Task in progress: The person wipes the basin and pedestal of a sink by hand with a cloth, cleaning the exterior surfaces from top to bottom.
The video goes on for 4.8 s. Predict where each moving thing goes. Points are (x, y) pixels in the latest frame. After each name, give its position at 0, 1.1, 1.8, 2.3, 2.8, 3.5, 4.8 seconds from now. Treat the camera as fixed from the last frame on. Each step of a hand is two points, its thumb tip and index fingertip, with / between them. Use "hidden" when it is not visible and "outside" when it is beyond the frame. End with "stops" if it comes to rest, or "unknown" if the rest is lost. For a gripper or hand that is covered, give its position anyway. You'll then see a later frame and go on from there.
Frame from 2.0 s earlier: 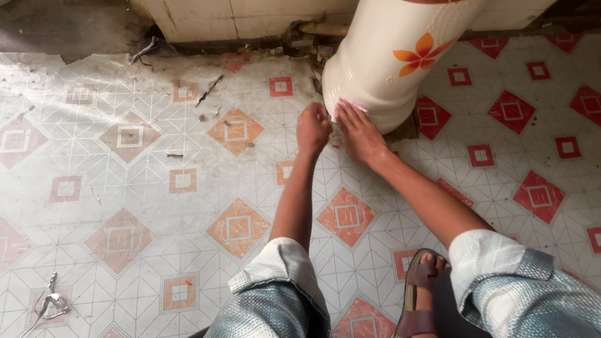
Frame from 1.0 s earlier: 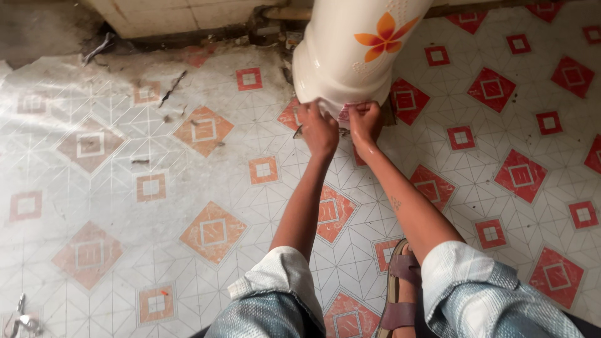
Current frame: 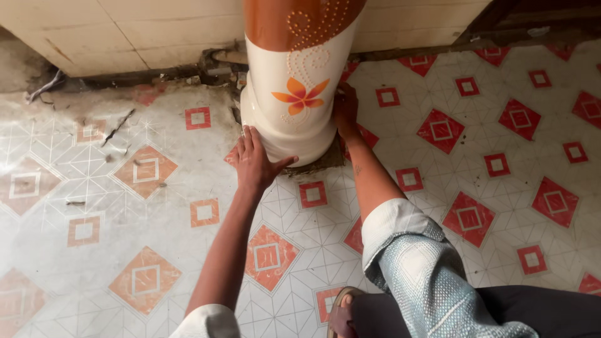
small pink and white cloth: hidden hidden hidden hidden (354, 75) hidden (337, 116)
right hand: (336, 92)/(335, 83) (341, 87)/(334, 76) (354, 62)/(327, 54) (318, 129)/(332, 117) (360, 78)/(333, 64) (317, 109)/(337, 91) (341, 125)/(344, 113)

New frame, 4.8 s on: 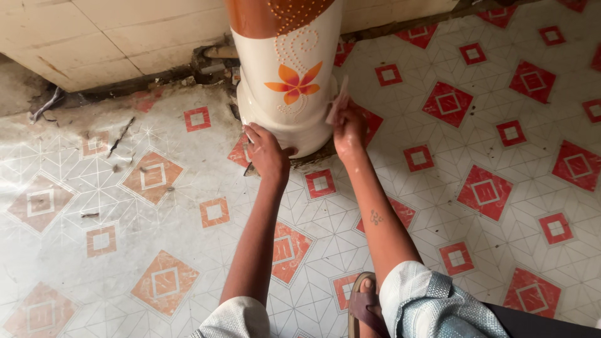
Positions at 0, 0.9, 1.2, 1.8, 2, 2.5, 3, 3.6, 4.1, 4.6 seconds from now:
small pink and white cloth: (338, 103) (319, 131) (325, 121) (319, 129) (316, 132) (321, 130) (325, 128) (328, 123) (310, 134) (293, 144)
left hand: (295, 153)/(249, 124) (294, 153)/(249, 123) (295, 153)/(248, 122) (296, 151)/(250, 120) (296, 150)/(249, 119) (300, 148)/(252, 117) (296, 150)/(251, 121) (266, 166)/(249, 154) (299, 156)/(276, 132) (287, 161)/(286, 153)
right hand: (343, 112)/(345, 100) (311, 138)/(319, 115) (330, 124)/(330, 112) (334, 111)/(331, 101) (316, 133)/(319, 120) (336, 84)/(342, 83) (316, 127)/(322, 130) (322, 121)/(329, 115) (332, 79)/(330, 64) (292, 146)/(299, 147)

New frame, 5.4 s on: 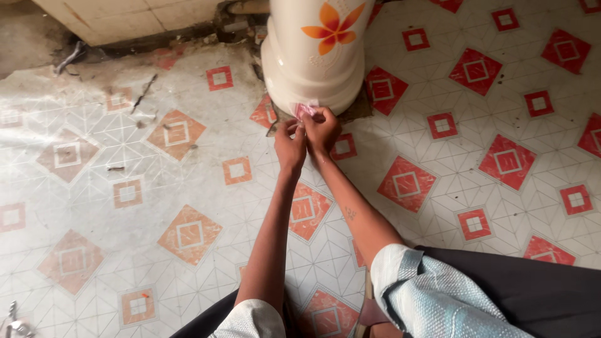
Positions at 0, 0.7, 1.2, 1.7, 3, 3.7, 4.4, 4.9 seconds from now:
small pink and white cloth: (304, 110) (269, 117) (274, 117) (281, 112) (259, 123) (282, 119) (299, 124) (318, 109)
left hand: (301, 126)/(296, 121) (262, 127)/(259, 125) (277, 137)/(263, 118) (281, 131)/(269, 115) (255, 121)/(266, 125) (271, 123)/(276, 127) (289, 130)/(289, 125) (307, 117)/(306, 115)
right hand: (305, 115)/(310, 115) (273, 126)/(270, 118) (285, 124)/(281, 111) (293, 117)/(293, 107) (268, 137)/(265, 132) (292, 120)/(286, 117) (309, 126)/(309, 119) (324, 110)/(330, 108)

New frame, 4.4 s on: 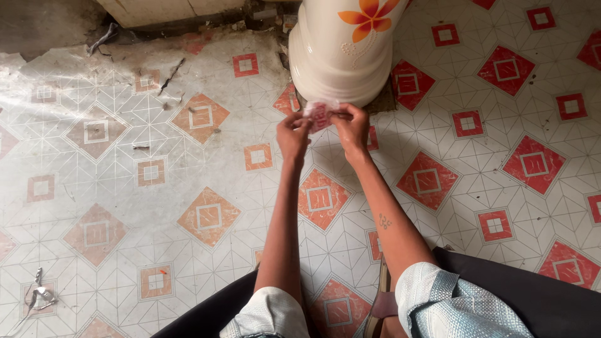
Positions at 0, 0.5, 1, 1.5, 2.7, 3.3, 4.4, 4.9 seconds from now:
small pink and white cloth: (320, 115) (341, 100) (332, 97) (355, 89) (314, 102) (313, 119) (337, 109) (336, 108)
left hand: (311, 119)/(310, 115) (329, 108)/(328, 106) (329, 111)/(326, 107) (323, 116)/(322, 111) (306, 109)/(306, 105) (307, 119)/(310, 117) (329, 107)/(329, 109) (328, 104)/(328, 110)
right hand: (331, 117)/(331, 110) (347, 101)/(353, 100) (327, 107)/(328, 104) (354, 96)/(353, 92) (314, 104)/(312, 95) (321, 123)/(316, 113) (335, 105)/(336, 105) (333, 102)/(334, 106)

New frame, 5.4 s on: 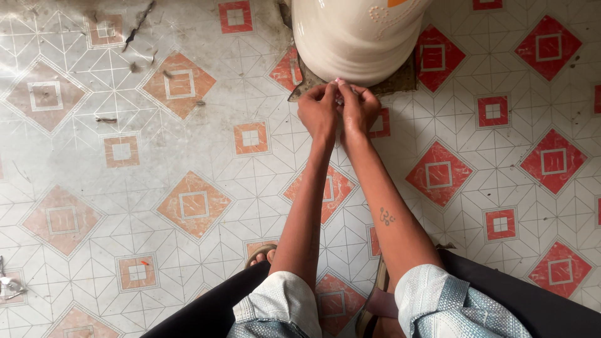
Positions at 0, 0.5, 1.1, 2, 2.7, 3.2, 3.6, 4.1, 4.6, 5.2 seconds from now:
small pink and white cloth: (339, 89) (342, 86) (361, 75) (432, 82) hidden hidden hidden hidden hidden hidden
left hand: (333, 82)/(333, 87) (336, 77)/(336, 82) (320, 75)/(317, 55) (366, 87)/(321, 65) (377, 83)/(315, 56) (390, 79)/(324, 53) (384, 77)/(317, 51) stops
right hand: (342, 82)/(343, 87) (346, 76)/(347, 83) (361, 66)/(366, 68) (426, 75)/(438, 81) (445, 8)/outside (442, 32)/(434, 14) (430, 31)/(429, 5) (434, 4)/outside (428, 44)/(432, 15) (422, 69)/(421, 40)

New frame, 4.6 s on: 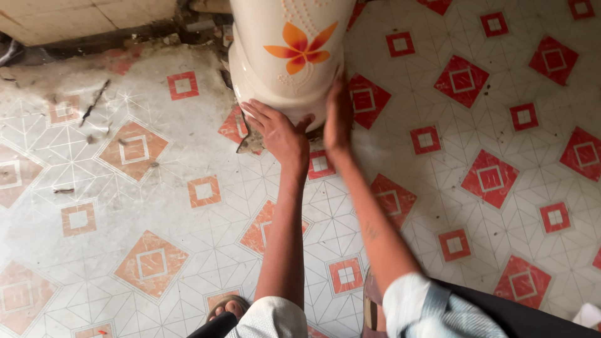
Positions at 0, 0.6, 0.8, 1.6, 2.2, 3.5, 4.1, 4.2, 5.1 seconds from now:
small pink and white cloth: hidden hidden hidden (318, 120) (304, 119) (304, 132) (297, 140) (293, 138) (274, 103)
left hand: (313, 118)/(250, 102) (314, 120)/(253, 104) (316, 123)/(255, 105) (282, 135)/(262, 120) (272, 141)/(265, 131) (291, 133)/(285, 130) (277, 132)/(283, 133) (271, 135)/(276, 134) (261, 100)/(253, 102)
right hand: (338, 88)/(343, 66) (339, 108)/(339, 86) (331, 115)/(336, 94) (318, 123)/(320, 110) (306, 124)/(304, 112) (304, 137)/(305, 130) (295, 141)/(305, 132) (295, 141)/(302, 133) (276, 106)/(295, 115)

